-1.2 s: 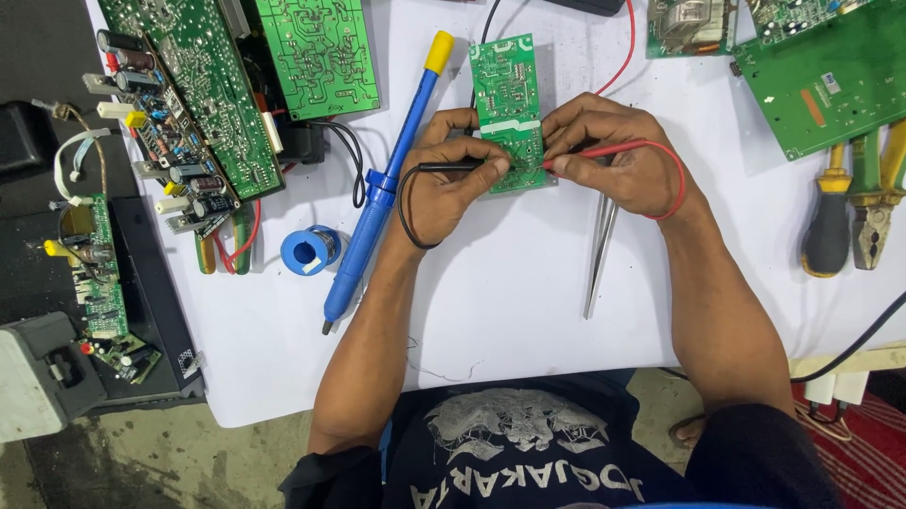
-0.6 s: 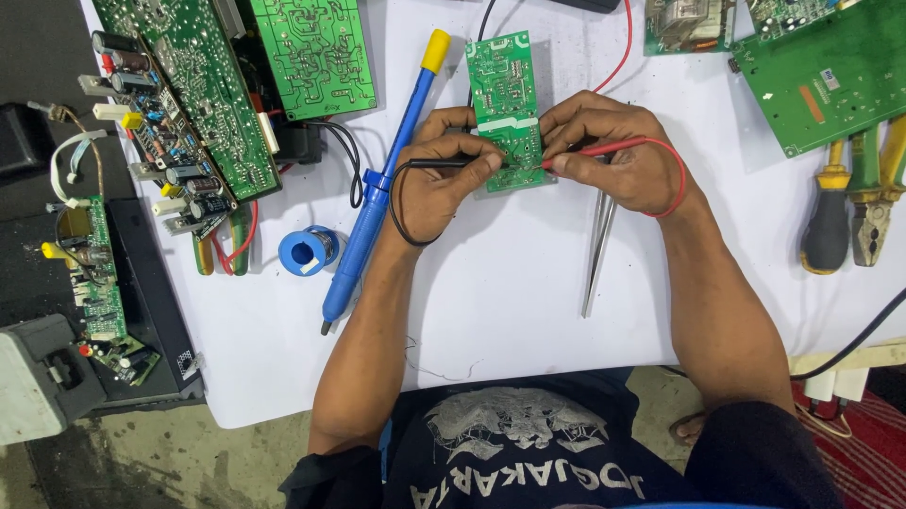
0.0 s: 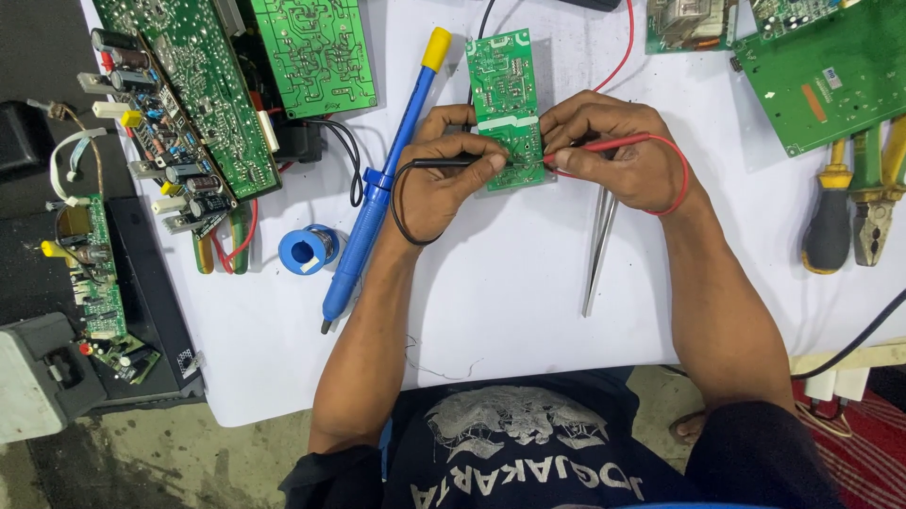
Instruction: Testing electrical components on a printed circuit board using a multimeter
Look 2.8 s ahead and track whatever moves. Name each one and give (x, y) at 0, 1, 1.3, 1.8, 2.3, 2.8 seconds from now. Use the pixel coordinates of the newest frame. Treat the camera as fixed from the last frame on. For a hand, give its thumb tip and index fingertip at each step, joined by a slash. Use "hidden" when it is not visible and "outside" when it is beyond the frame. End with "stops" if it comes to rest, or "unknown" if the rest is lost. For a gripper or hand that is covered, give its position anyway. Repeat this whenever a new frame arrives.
red multimeter probe: (597, 147) (595, 144) (596, 145) (588, 143) (598, 149) (596, 122)
metal tweezers: (599, 252) (599, 252) (599, 252) (599, 252) (599, 252) (581, 244)
left hand: (498, 159)/(502, 151) (502, 157)/(503, 148) (505, 159)/(504, 150) (505, 157)/(504, 148) (505, 157)/(504, 148) (480, 134)/(486, 124)
right hand: (559, 158)/(555, 154) (551, 156)/(547, 151) (551, 159)/(547, 153) (548, 153)/(545, 144) (553, 161)/(552, 161) (559, 118)/(565, 109)

